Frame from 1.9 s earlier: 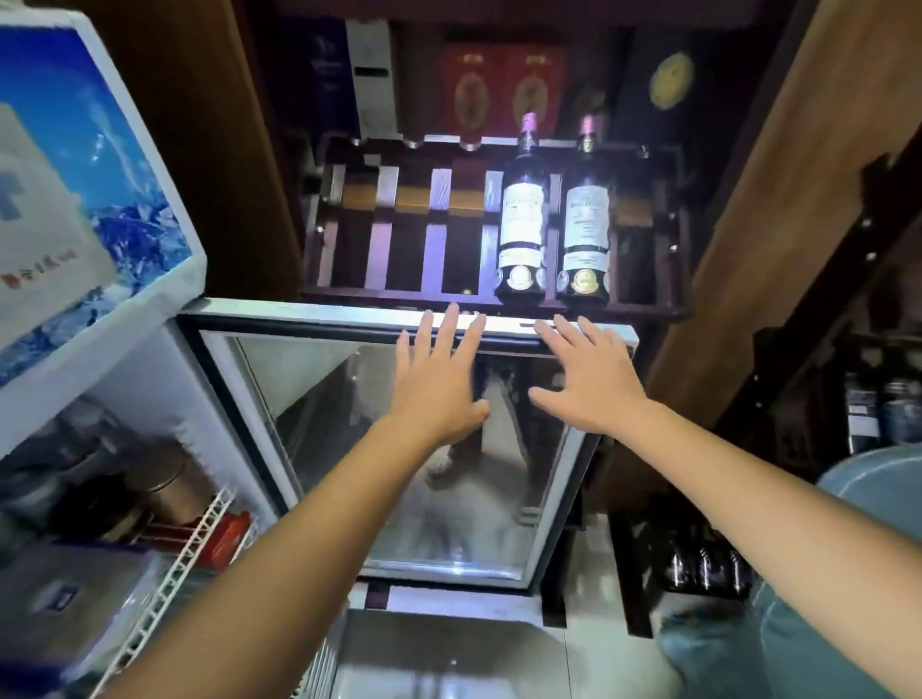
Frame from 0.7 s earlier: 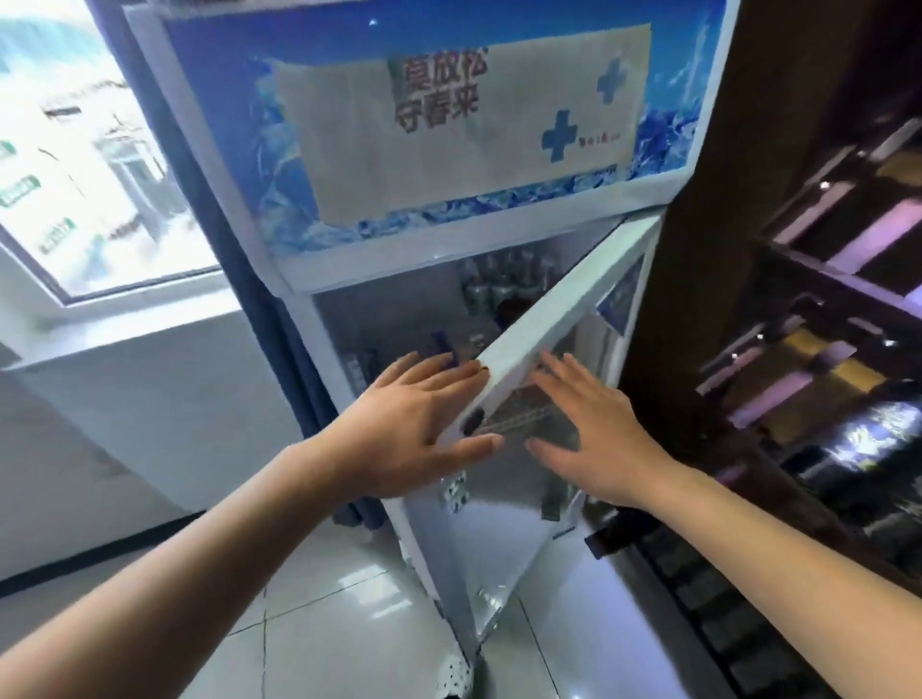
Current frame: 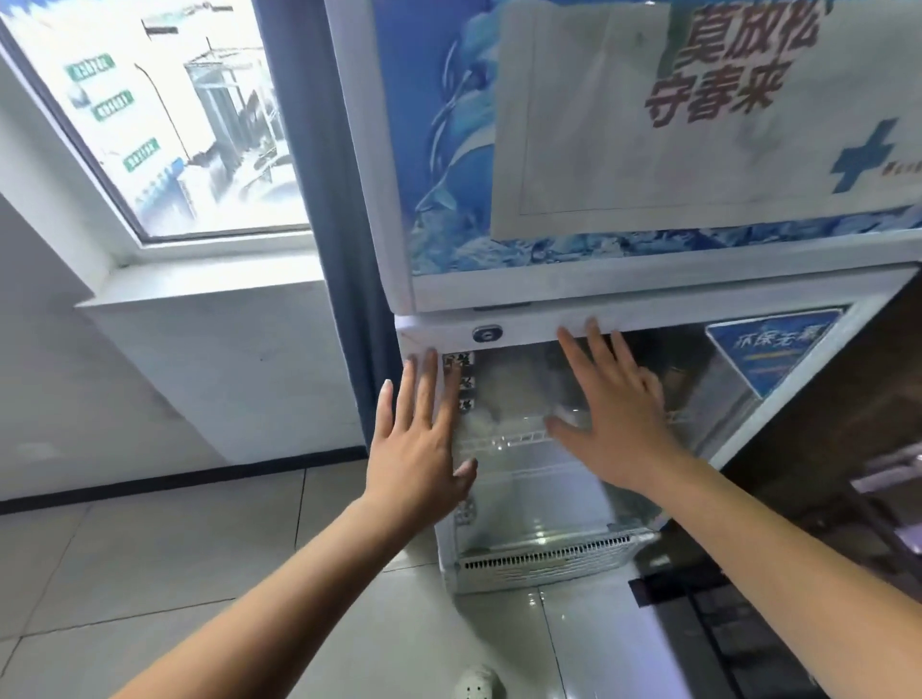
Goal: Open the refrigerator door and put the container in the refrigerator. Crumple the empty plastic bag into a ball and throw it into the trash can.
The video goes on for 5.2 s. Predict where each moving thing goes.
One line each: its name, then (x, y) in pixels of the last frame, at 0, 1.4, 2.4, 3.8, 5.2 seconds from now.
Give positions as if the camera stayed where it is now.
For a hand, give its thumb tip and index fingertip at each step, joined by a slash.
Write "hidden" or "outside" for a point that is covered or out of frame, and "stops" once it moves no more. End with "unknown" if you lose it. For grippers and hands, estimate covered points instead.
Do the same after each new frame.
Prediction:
glass refrigerator door: (591, 425) outside hidden hidden hidden
left hand: (482, 453)/(448, 359) outside unknown
right hand: (542, 414)/(567, 323) outside unknown

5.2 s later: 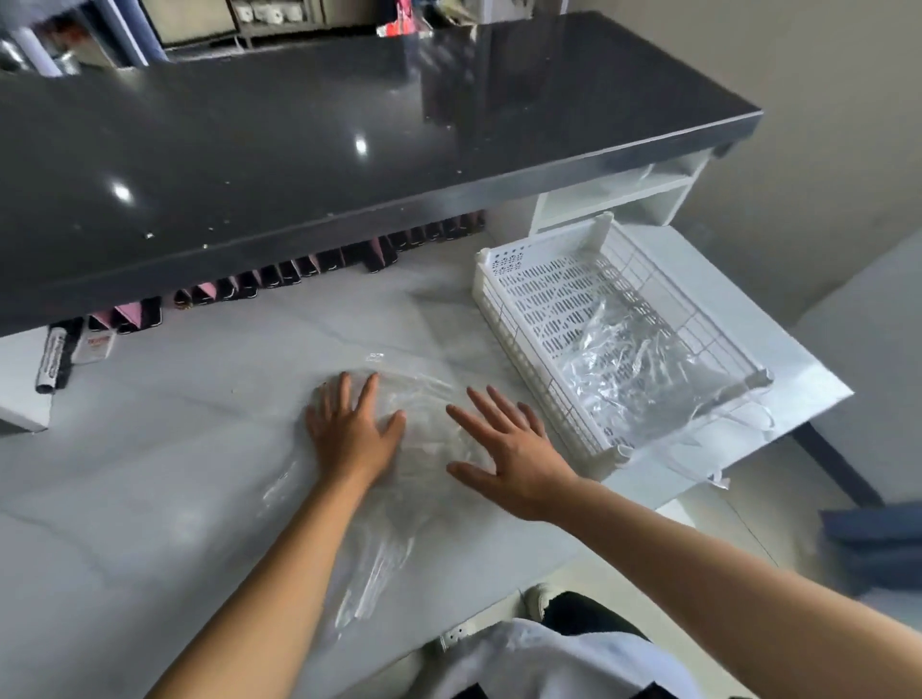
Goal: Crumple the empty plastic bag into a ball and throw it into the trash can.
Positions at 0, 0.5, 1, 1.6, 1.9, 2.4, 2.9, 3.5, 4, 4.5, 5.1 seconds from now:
clear plastic bag: (401, 468) (365, 488) (365, 488) (365, 488) (365, 488) (372, 478) (369, 480) (399, 452) (342, 522) (393, 468) (483, 506)
clear plastic bag: (641, 375) (648, 370) (645, 343) (387, 426) (332, 469) (354, 435) (367, 430) (414, 416) (360, 503) (410, 461) (467, 524)
left hand: (397, 412)/(374, 379) (586, 365)/(592, 333) (576, 295)/(613, 254) (310, 438)/(272, 398) (374, 431)/(335, 395) (385, 444)/(339, 433) (351, 429)/(318, 395) (413, 446)/(391, 394) (460, 462)/(422, 426) (438, 484)/(385, 434) (427, 513)/(431, 498)
right hand: (451, 462)/(449, 400) (702, 410)/(698, 385) (634, 299)/(610, 244) (432, 360)/(419, 344) (404, 400)/(376, 335) (388, 426)/(366, 382) (419, 462)/(392, 415) (432, 468)/(407, 430) (433, 431)/(412, 390) (453, 445)/(439, 399) (485, 536)/(479, 483)

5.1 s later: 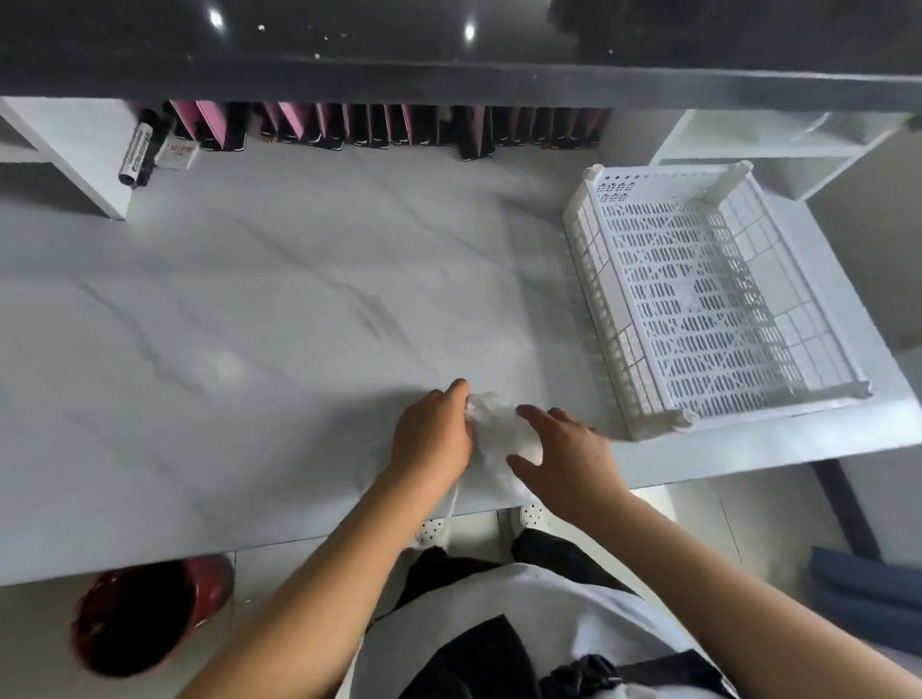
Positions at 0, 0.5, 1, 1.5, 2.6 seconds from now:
clear plastic bag: (494, 435) (521, 498) outside outside outside
clear plastic bag: (494, 435) (520, 497) outside outside outside
left hand: (456, 415)/(464, 403) (501, 475)/(501, 465) outside outside outside
right hand: (508, 453)/(515, 404) (517, 522)/(521, 512) outside/(487, 683) outside outside/(6, 686)

